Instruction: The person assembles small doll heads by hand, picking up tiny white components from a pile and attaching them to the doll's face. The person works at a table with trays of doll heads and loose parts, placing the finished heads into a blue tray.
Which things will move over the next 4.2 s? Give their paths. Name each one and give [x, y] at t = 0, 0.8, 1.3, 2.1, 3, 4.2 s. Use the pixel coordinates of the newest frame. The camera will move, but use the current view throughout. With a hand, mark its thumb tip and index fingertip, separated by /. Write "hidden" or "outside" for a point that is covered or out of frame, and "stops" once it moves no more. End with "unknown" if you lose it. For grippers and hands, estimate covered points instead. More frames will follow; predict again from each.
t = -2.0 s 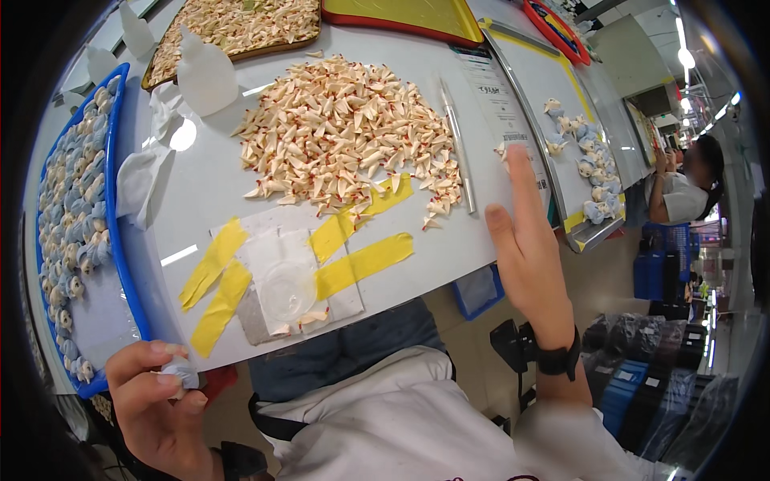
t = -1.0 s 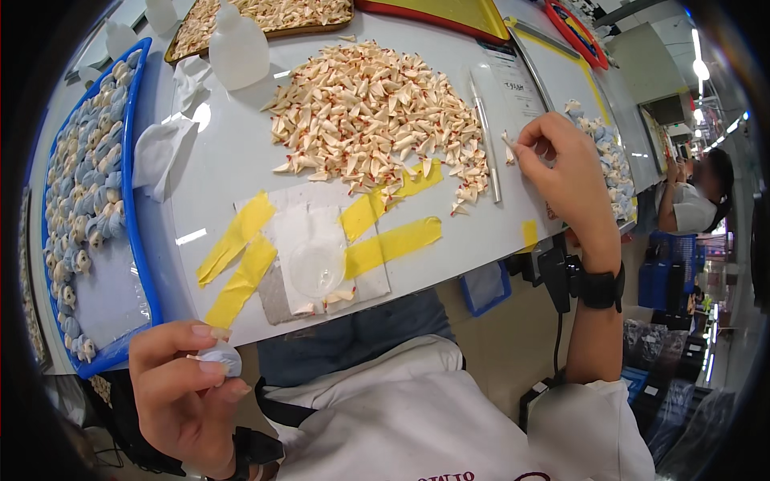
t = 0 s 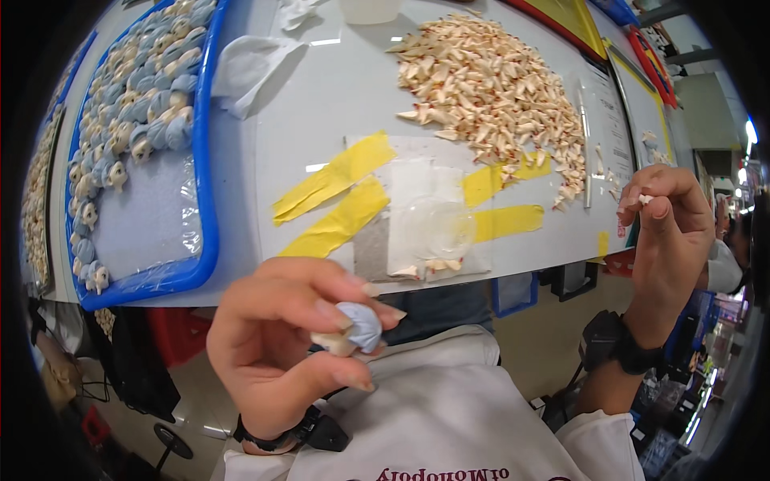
blue-haired doll head: [353, 328] [347, 321] [372, 328] [423, 344] [368, 304] [310, 316]
tiny white red-tipped doll ear: [646, 200] [460, 229] [461, 240] [438, 353] [367, 329] [279, 327]
left hand: [371, 390]/[317, 293] [360, 401]/[317, 288] [414, 412]/[354, 282] [418, 373]/[400, 322] [412, 372]/[343, 260] [348, 353]/[287, 262]
right hand: [652, 194]/[644, 180] [493, 214]/[499, 198] [489, 220]/[502, 209] [451, 312]/[464, 335] [568, 138]/[560, 112] [606, 205]/[606, 197]

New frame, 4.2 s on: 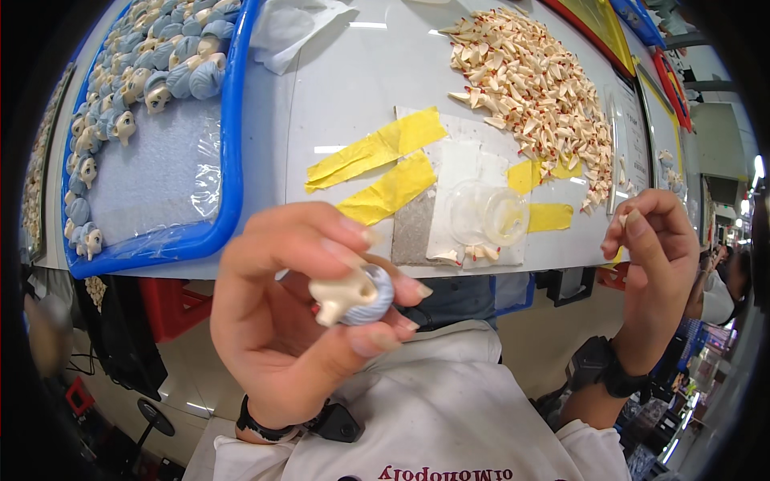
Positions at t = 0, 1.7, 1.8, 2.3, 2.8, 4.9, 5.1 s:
blue-haired doll head: [355, 296] [402, 313] [405, 311] [437, 311] [450, 328] hidden hidden
tiny white red-tipped doll ear: [316, 308] [367, 316] [370, 311] [399, 311] [411, 333] hidden hidden
tiny white red-tipped doll ear: [624, 220] [564, 202] [524, 212] [535, 223] [478, 326] hidden hidden
left hand: [401, 340]/[327, 232] [434, 373]/[388, 281] [436, 375]/[392, 275] [467, 393]/[419, 258] [473, 390]/[432, 279] [149, 177]/[138, 163] [155, 182]/[139, 169]
right hand: [634, 213]/[633, 206] [560, 220]/[590, 197] [525, 221]/[553, 207] [549, 236]/[575, 221] [482, 324]/[514, 326] [617, 174]/[620, 154] [616, 172]/[616, 165]

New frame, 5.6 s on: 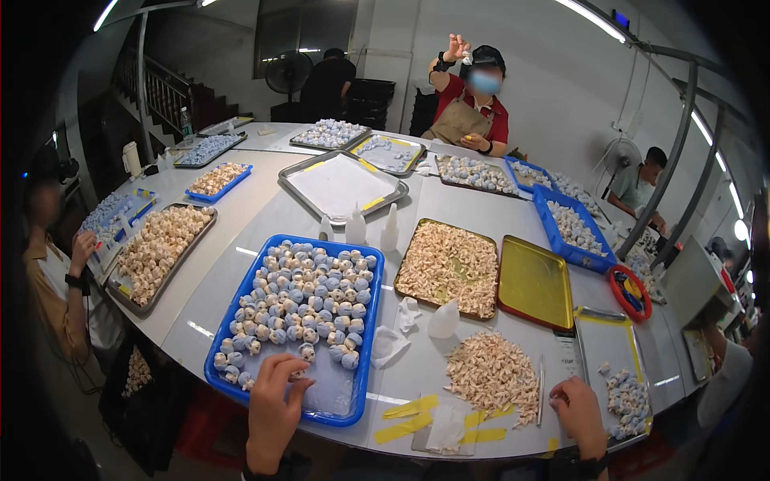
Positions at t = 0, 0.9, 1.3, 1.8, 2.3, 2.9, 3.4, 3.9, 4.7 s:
blue-haired doll head: hidden [394, 449] [420, 456] [415, 464] [407, 449] [415, 459] [437, 469] [405, 448] [409, 450]
tiny white red-tipped doll ear: hidden [571, 398] [542, 430] [518, 425] [494, 419] [462, 428] [441, 472] [408, 454] [411, 456]
left hand: [312, 384]/[305, 370] [408, 465]/[402, 447] [429, 476]/[426, 457] outside/[419, 457] [418, 465]/[406, 438] [423, 480]/[420, 451] [436, 479]/[434, 458] [417, 467]/[404, 435] [419, 470]/[409, 437]
right hand: [555, 403]/[558, 398] [575, 398]/[576, 391] [544, 431]/[545, 425] [524, 434]/[535, 425] [491, 421]/[501, 411] [477, 424]/[473, 417] [454, 467]/[452, 462] [527, 406]/[527, 397] [524, 415]/[524, 406]

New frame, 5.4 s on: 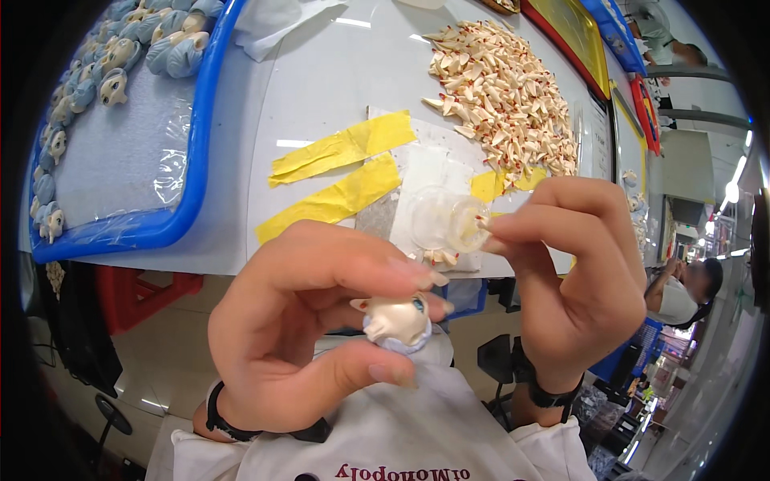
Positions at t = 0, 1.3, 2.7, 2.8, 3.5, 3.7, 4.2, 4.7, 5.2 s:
blue-haired doll head: [397, 322] [633, 238] hidden hidden hidden hidden hidden hidden hidden
blue-haired doll head: hidden hidden hidden hidden [105, 127] [115, 170] [315, 260] [320, 253] [356, 251]
left hand: [424, 409]/[389, 292] [127, 208]/[110, 150] [179, 115]/[191, 37] [177, 114]/[157, 73] [118, 160]/[100, 113] [142, 214]/[109, 153] [345, 306]/[331, 223] [346, 304]/[336, 239] [372, 288]/[378, 216]
right hand: [508, 239]/[521, 228] [634, 245]/[638, 233] [606, 229]/[608, 224] [604, 228]/[607, 224] [594, 233]/[598, 227] [592, 230]/[595, 226] [588, 221]/[590, 216] [583, 216]/[584, 209] [591, 216]/[597, 207]

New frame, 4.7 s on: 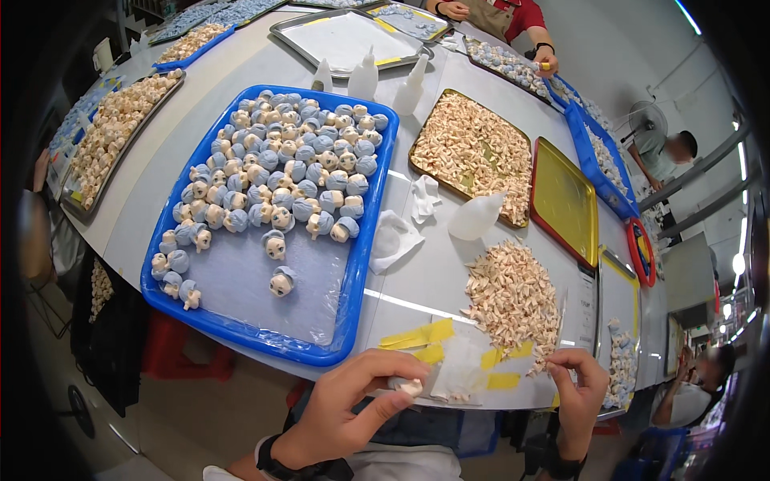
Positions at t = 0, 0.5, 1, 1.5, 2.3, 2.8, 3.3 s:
blue-haired doll head: [405, 384] [422, 385] [421, 380] [427, 376] [427, 380] [422, 394] [424, 403]
tiny white red-tipped doll ear: [549, 364] [555, 361] [547, 358] [547, 361] [550, 365] [507, 376] [480, 381]
left hand: [414, 407]/[414, 379] [425, 402]/[435, 371] [428, 397]/[440, 372] [437, 396]/[444, 367] [440, 410]/[441, 365] [432, 417]/[429, 377] [433, 434]/[430, 387]
right hand: [556, 365]/[557, 360] [562, 364]/[567, 358] [554, 361]/[560, 355] [553, 368]/[558, 363] [554, 367]/[560, 362] [511, 379]/[519, 367] [493, 381]/[498, 370]

